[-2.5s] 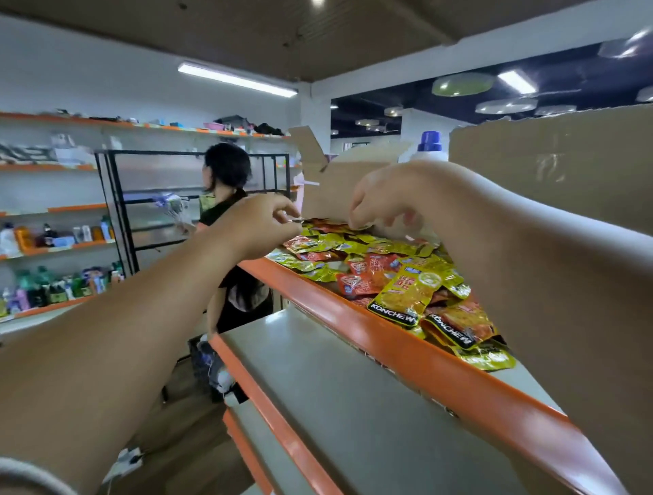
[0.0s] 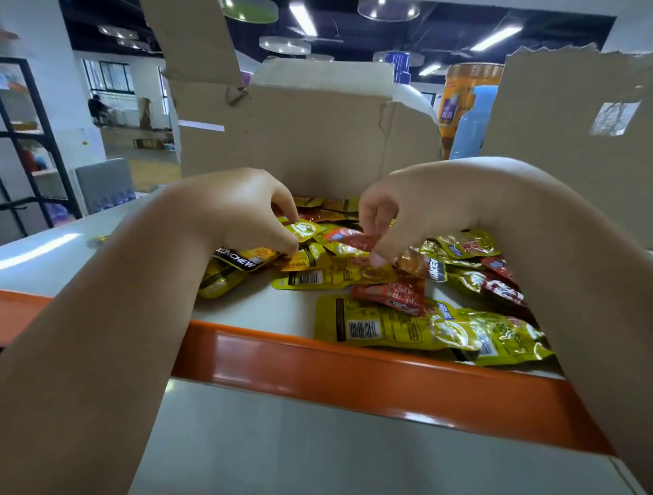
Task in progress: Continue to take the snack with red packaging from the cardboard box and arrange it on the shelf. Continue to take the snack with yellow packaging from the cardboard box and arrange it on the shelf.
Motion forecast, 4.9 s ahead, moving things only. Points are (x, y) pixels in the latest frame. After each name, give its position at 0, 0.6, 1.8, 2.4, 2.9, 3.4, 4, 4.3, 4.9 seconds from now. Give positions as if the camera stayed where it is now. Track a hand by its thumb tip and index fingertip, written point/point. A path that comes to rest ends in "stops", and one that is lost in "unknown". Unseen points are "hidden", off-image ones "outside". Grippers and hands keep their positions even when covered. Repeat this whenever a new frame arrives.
red snack packet: (386, 253) (450, 159) outside outside outside outside (648, 443) (647, 441) outside
yellow snack packet: (263, 250) (345, 167) outside outside (639, 459) (624, 454) (631, 458) stops
left hand: (297, 248)/(301, 224) (352, 205)/(356, 160) outside outside outside/(633, 454) (642, 475)/(611, 445) (650, 479)/(615, 444) stops
right hand: (369, 270)/(371, 247) (421, 174)/(432, 150) outside outside (652, 445)/(652, 435) (622, 436)/(631, 419) (629, 438)/(629, 424) stops

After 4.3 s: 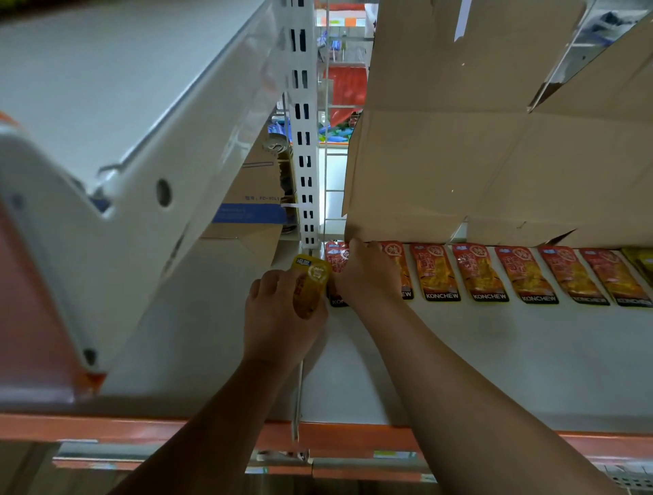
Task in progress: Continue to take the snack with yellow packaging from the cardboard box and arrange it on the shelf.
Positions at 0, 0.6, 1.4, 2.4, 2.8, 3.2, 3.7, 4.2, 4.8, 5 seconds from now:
yellow snack packet: (310, 285) (310, 284) (398, 291) outside outside outside outside outside outside outside
left hand: (319, 300)/(299, 277) (321, 299)/(301, 275) (409, 309)/(391, 274) outside outside outside outside outside outside outside
right hand: (336, 265)/(353, 252) (321, 269)/(354, 251) (433, 263)/(446, 263) outside outside outside outside outside outside outside

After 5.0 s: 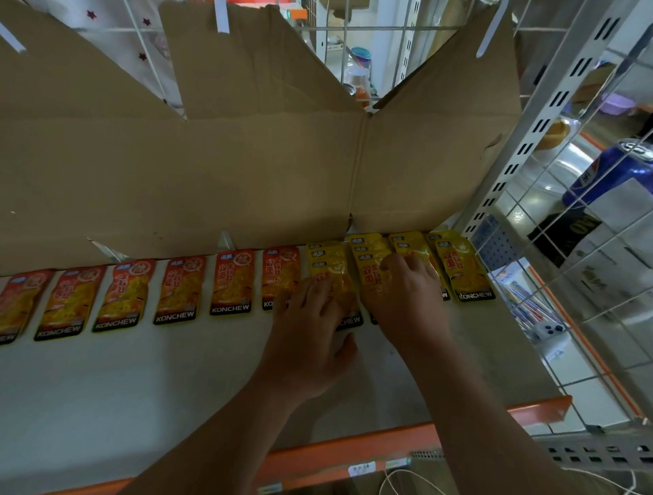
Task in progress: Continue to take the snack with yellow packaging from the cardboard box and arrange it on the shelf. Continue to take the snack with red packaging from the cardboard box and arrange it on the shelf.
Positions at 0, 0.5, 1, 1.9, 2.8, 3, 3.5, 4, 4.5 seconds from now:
left hand: (351, 338)/(344, 307) (268, 329)/(249, 278) unknown
right hand: (362, 284)/(385, 275) (293, 308)/(303, 266) unknown

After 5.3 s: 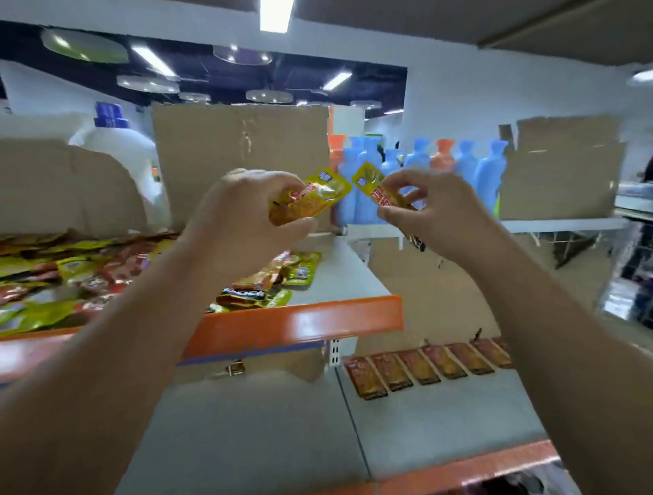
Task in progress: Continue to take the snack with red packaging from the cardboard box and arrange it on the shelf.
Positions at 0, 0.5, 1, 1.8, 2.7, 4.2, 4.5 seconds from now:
yellow snack packet: (309, 198) (571, 261) (579, 298) (587, 341) (590, 359) (608, 355) (613, 362)
yellow snack packet: (384, 196) outside (652, 301) (636, 328) (598, 339) (612, 345) (612, 345)
left hand: (315, 220)/(308, 192) (591, 282)/(576, 247) (589, 311)/(579, 286) (612, 353)/(592, 337) (598, 374)/(579, 359) (623, 380)/(599, 358) (626, 386)/(604, 366)
right hand: (378, 213)/(378, 192) (641, 279)/(637, 255) (642, 311)/(643, 294) (629, 336)/(635, 334) (595, 345)/(598, 341) (609, 364)/(614, 361) (622, 372)/(608, 353)

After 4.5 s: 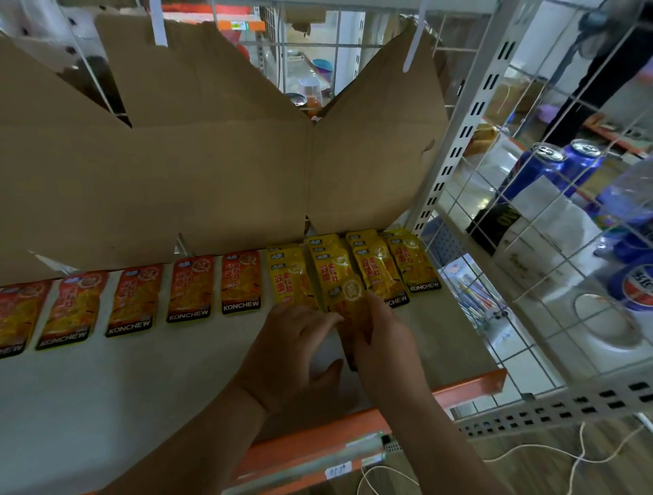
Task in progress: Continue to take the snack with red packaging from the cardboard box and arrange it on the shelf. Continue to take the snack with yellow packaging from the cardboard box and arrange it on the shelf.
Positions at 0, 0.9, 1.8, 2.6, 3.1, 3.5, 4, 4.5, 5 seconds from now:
yellow snack packet: (352, 311) (424, 268) (410, 263) (408, 256) (418, 262) (418, 262) (418, 262) (418, 262) hidden
left hand: (340, 357)/(337, 316) (326, 343)/(329, 321) (327, 341)/(329, 324) (326, 339)/(329, 324) (326, 340)/(329, 325) (326, 339)/(329, 323) (323, 333)/(323, 311) (272, 327)/(249, 268) unknown
right hand: (354, 329)/(355, 294) (409, 284)/(435, 263) (406, 276)/(423, 267) (389, 271)/(402, 258) (361, 281)/(384, 265) (362, 285)/(384, 263) (363, 280)/(378, 267) (294, 312)/(306, 268) unknown

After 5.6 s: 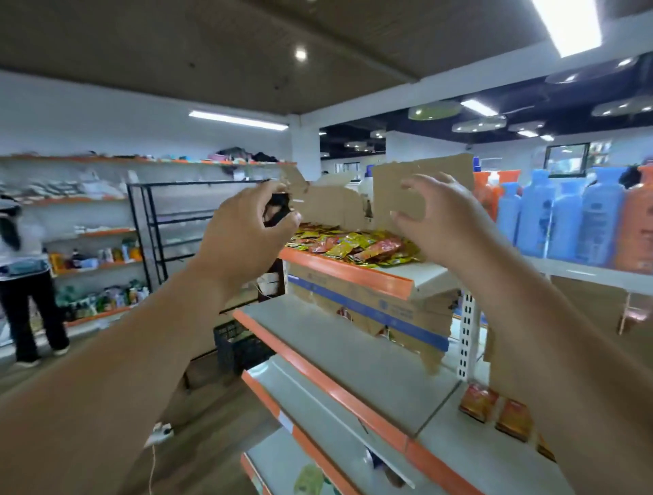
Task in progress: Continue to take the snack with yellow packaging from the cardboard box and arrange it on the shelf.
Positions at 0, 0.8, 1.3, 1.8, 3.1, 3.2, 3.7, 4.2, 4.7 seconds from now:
yellow snack packet: hidden hidden hidden (301, 238) (299, 231) (301, 234) (298, 228) (294, 209) (368, 221)
yellow snack packet: hidden hidden hidden hidden (318, 238) (319, 238) (315, 225) (321, 205) (404, 230)
left hand: (296, 212)/(291, 189) (301, 217)/(299, 211) (287, 236)/(299, 233) (294, 239)/(305, 238) (294, 226)/(301, 222) (296, 231)/(303, 223) (296, 230)/(301, 226) (292, 216)/(296, 208) (365, 235)/(373, 216)
right hand: (392, 212)/(402, 178) (342, 206)/(348, 204) (318, 224)/(328, 223) (317, 241)/(323, 235) (311, 230)/(320, 230) (310, 235)/(326, 234) (313, 229)/(321, 225) (317, 209)/(322, 199) (397, 239)/(408, 223)

